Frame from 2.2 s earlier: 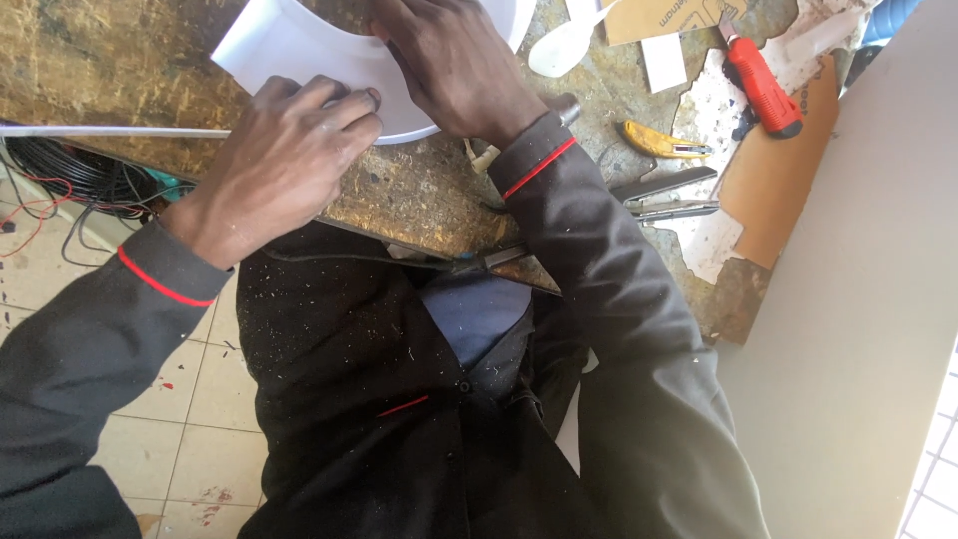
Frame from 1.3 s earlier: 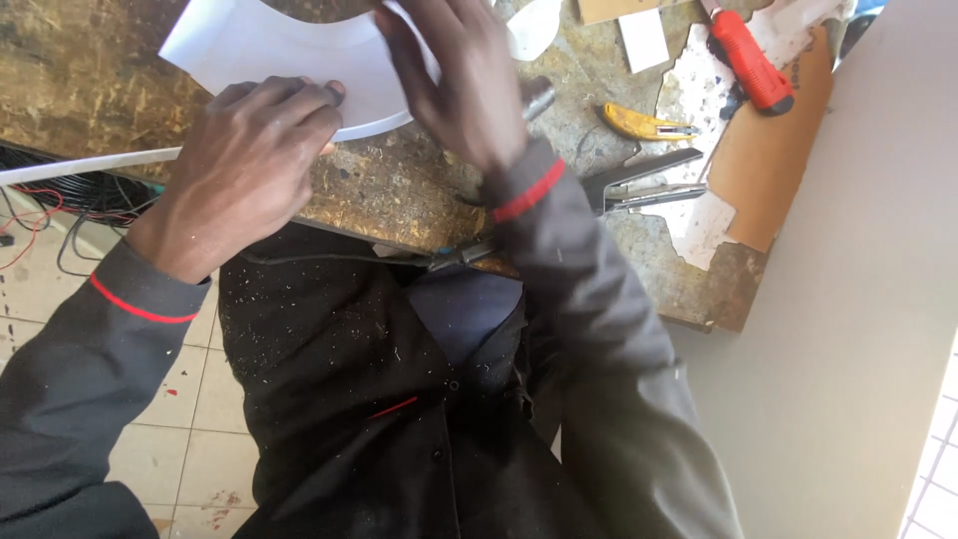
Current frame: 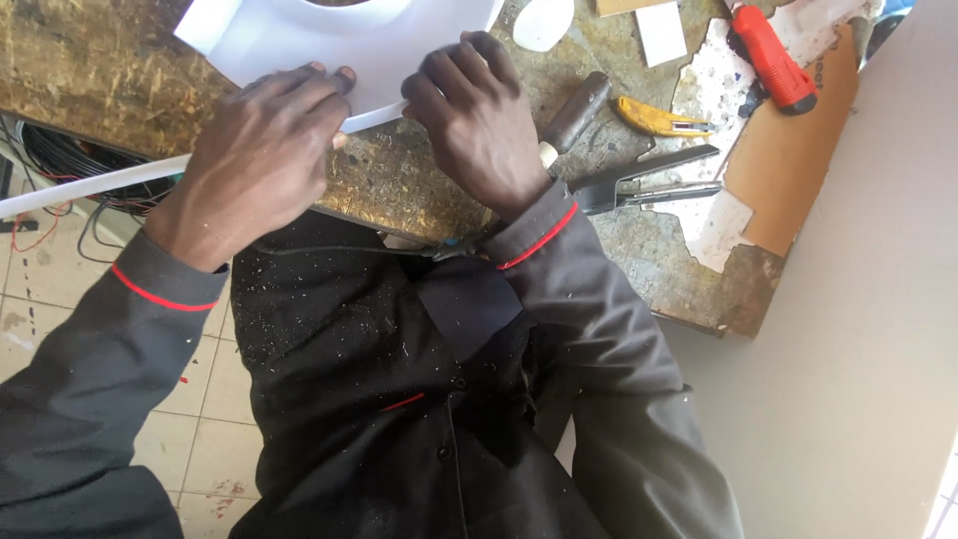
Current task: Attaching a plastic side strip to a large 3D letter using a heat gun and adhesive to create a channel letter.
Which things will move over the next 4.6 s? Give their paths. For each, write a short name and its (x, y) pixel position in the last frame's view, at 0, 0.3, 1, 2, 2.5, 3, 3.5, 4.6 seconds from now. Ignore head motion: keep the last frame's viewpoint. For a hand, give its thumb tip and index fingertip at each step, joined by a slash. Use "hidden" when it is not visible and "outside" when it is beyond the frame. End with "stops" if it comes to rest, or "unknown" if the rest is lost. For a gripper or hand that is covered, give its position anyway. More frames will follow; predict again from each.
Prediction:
long white plastic strip: (172, 166) (175, 200) (186, 145) (191, 127) (174, 204) (377, 123) (177, 205) (196, 129)
left hand: (319, 133)/(342, 107) (326, 146)/(344, 118) (327, 125)/(344, 104) (320, 118)/(342, 104) (331, 133)/(344, 107) (336, 147)/(344, 115) (335, 135)/(347, 108) (313, 124)/(339, 103)
right hand: (411, 88)/(419, 92) (411, 86)/(419, 99) (415, 84)/(421, 98) (390, 107)/(420, 99) (404, 98)/(411, 104) (432, 100)/(415, 105) (424, 96)/(414, 104) (403, 100)/(421, 105)

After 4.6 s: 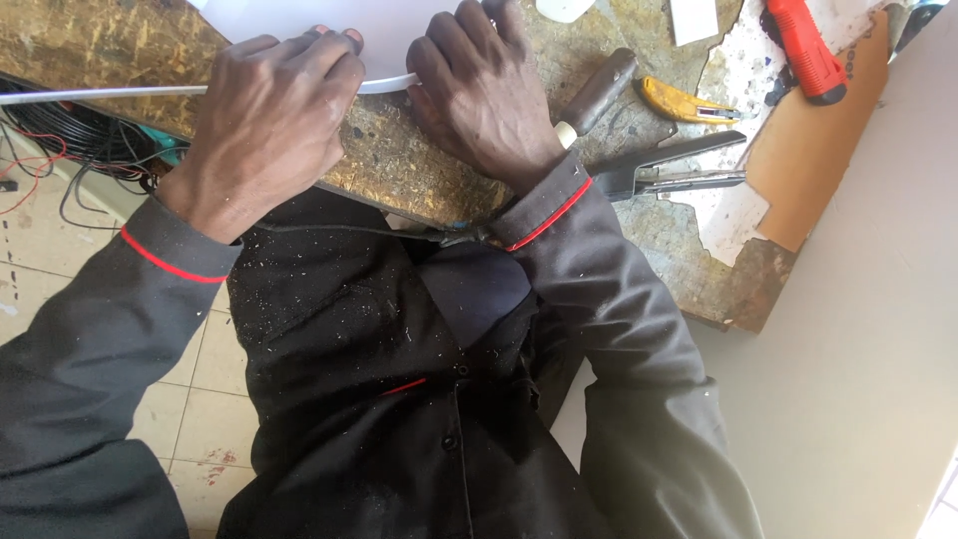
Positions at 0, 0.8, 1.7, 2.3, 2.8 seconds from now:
white curved plastic channel letter: (386, 22) (378, 13) (417, 27) (392, 19) (385, 6)
long white plastic strip: (187, 90) (187, 94) (172, 86) (106, 96) (95, 98)
left hand: (316, 89)/(345, 68) (324, 83)/(350, 67) (316, 70)/(352, 55) (328, 67)/(356, 26) (337, 57)/(364, 15)
right hand: (416, 68)/(435, 74) (409, 56)/(401, 59) (521, 96)/(558, 29) (422, 82)/(410, 73) (407, 82)/(414, 57)

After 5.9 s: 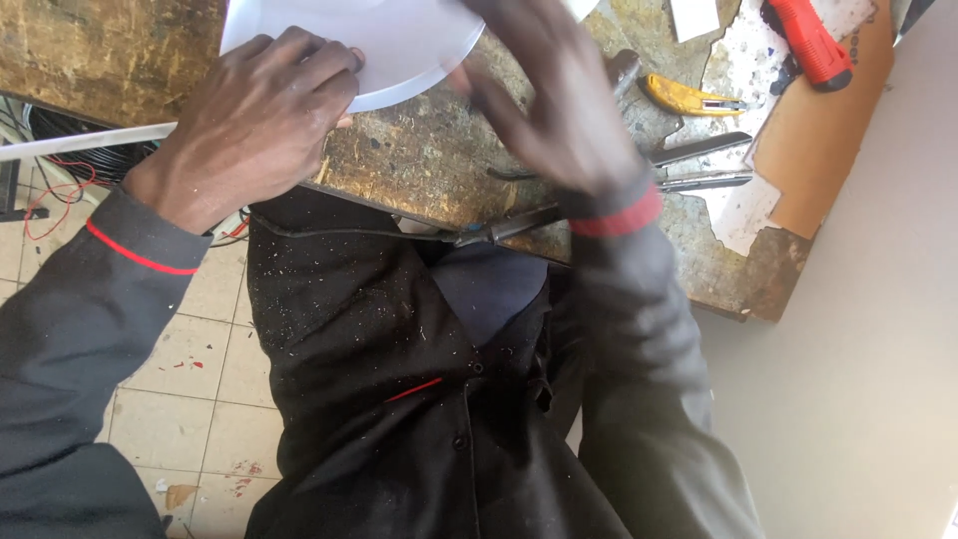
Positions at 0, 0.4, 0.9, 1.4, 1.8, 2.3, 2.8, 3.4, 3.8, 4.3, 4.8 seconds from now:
white curved plastic channel letter: (401, 37) (421, 26) (430, 5) outside (391, 11) (323, 20) (311, 10) (394, 17) (387, 12) (359, 10) (365, 12)
long white plastic strip: (157, 132) (159, 135) (155, 132) (155, 134) (158, 140) (151, 135) (140, 129) (154, 131) (69, 150) (66, 78) (87, 46)
black corded heating iron: (546, 214) (632, 177) (650, 188) (768, 120) outside outside outside outside outside outside outside
left hand: (322, 102)/(346, 81) (324, 98)/(347, 76) (323, 101)/(356, 78) (322, 107)/(350, 89) (357, 122)/(345, 112) (349, 123)/(342, 115) (327, 100)/(343, 93) (337, 114)/(348, 96) (311, 127)/(351, 89) (283, 126)/(315, 91) (278, 104)/(309, 75)

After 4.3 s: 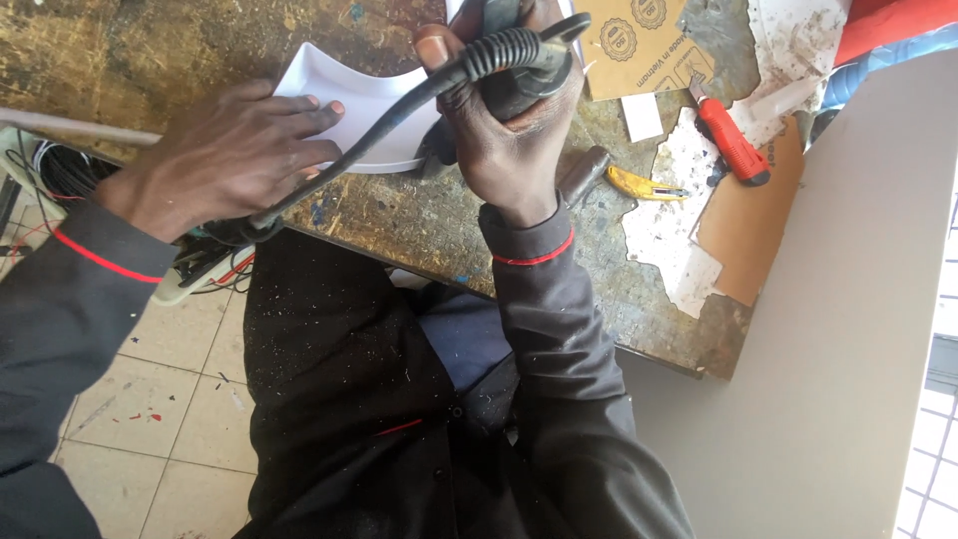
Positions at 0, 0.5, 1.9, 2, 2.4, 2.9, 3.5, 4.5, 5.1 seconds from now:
white curved plastic channel letter: (382, 102) (385, 103) (361, 95) (369, 121) (371, 120) (329, 105) (354, 98) (414, 108) (435, 110)
long white plastic strip: (135, 136) (155, 113) (183, 161) (182, 160) (187, 156) (191, 156) (188, 149) (186, 150) (195, 159)
black corded heating iron: (509, 72) (501, 81) (479, 81) (455, 84) (464, 81) (419, 89) (468, 88) (538, 104) (578, 252)
left hand: (306, 185)/(337, 159) (303, 167)/(334, 147) (328, 170)/(334, 163) (332, 162)/(327, 181) (337, 160)/(323, 182) (331, 153)/(332, 165) (349, 158)/(343, 154) (321, 168)/(340, 147) (328, 155)/(337, 158)
right hand: (422, 37)/(453, 47) (421, 48)/(448, 42) (406, 47)/(418, 63) (375, 64)/(387, 50) (369, 54)/(390, 54) (319, 70)/(365, 58) (365, 84)/(404, 80) (482, 72)/(474, 74) (501, 246)/(501, 202)

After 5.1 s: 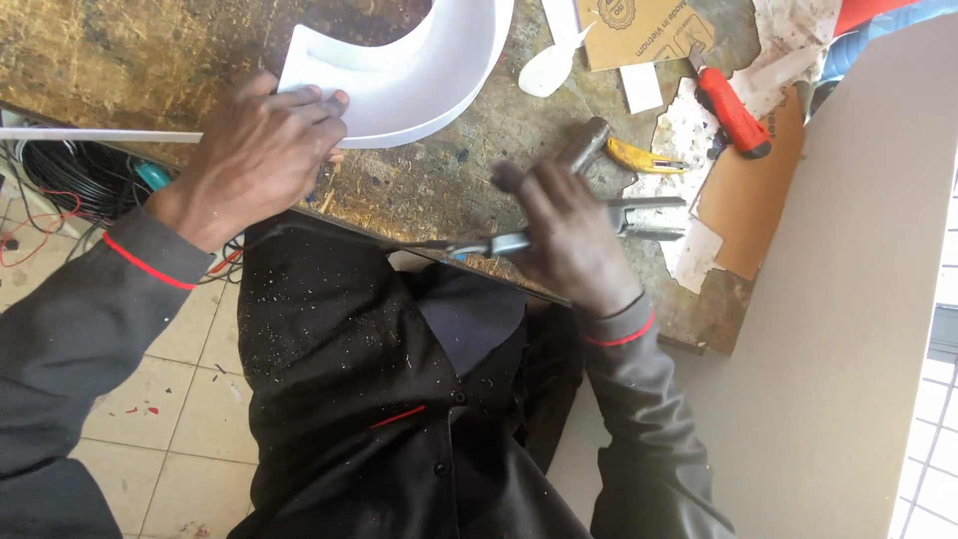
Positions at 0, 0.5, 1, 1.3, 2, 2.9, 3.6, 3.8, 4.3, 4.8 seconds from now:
white curved plastic channel letter: (427, 82) (428, 81) (431, 78) (435, 82) (464, 65) (460, 64) (454, 81) (446, 83) (434, 93) (428, 81)
long white plastic strip: (177, 136) (178, 138) (181, 141) (188, 150) (218, 138) (219, 133) (217, 138) (212, 133) (187, 153) (176, 141)
black corded heating iron: (576, 228) (561, 206) stops
small white glue squeeze bottle: (546, 70) (546, 70) (529, 31) outside (408, 12) (430, 11) (468, 16) outside outside (540, 44)
left hand: (317, 131)/(326, 135) (313, 141)/(329, 131) (323, 147)/(328, 141) (331, 164)/(335, 140) (343, 146)/(330, 157) (343, 137)/(331, 152) (341, 143)/(328, 157) (339, 144)/(332, 154) (313, 164)/(329, 151) (308, 150)/(324, 145)
right hand: (497, 222)/(497, 175) (539, 137)/(572, 113) (518, 53)/(538, 19) outside (402, 55)/(422, 59) (423, 45)/(446, 54) (465, 47)/(487, 44) (515, 5)/(544, 16) (562, 19)/outside (524, 71)/(539, 30)

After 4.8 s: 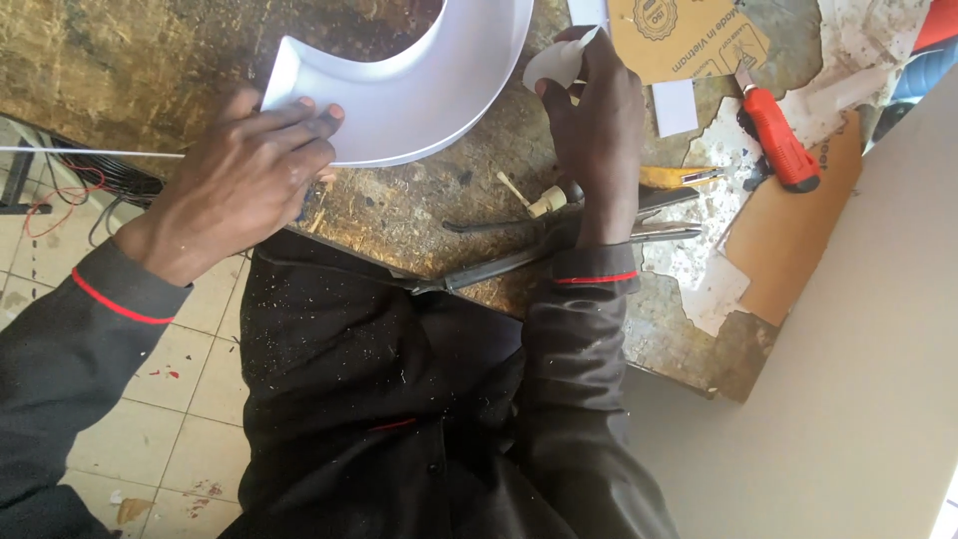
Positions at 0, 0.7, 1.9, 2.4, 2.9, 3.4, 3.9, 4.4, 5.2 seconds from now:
white curved plastic channel letter: (434, 93) (432, 94) (424, 84) (428, 85) (426, 85) (429, 89) (403, 100) (388, 95) (383, 103)
long white plastic strip: (162, 154) (166, 157) (165, 150) (169, 150) (171, 150) (173, 151) (173, 157) (200, 162) (200, 169)
dark brown spray bottle with white nozzle: (563, 192) (576, 182) (469, 158) (462, 157) (490, 137) (588, 158) (600, 167) stops
left hand: (303, 163)/(320, 158) (307, 165)/(323, 155) (324, 160)/(329, 143) (326, 164)/(335, 142) (318, 160)/(332, 145) (317, 151)/(328, 148) (318, 162)/(337, 140) (336, 163)/(356, 144) (332, 163)/(352, 149)
right hand: (539, 88)/(558, 45) (562, 187)/(548, 164) (449, 112)/(456, 189) (441, 103)/(447, 184) (487, 95)/(483, 163) (543, 140)/(584, 151) (423, 53)/(452, 22) (382, 23)/outside (375, 36)/(413, 27)

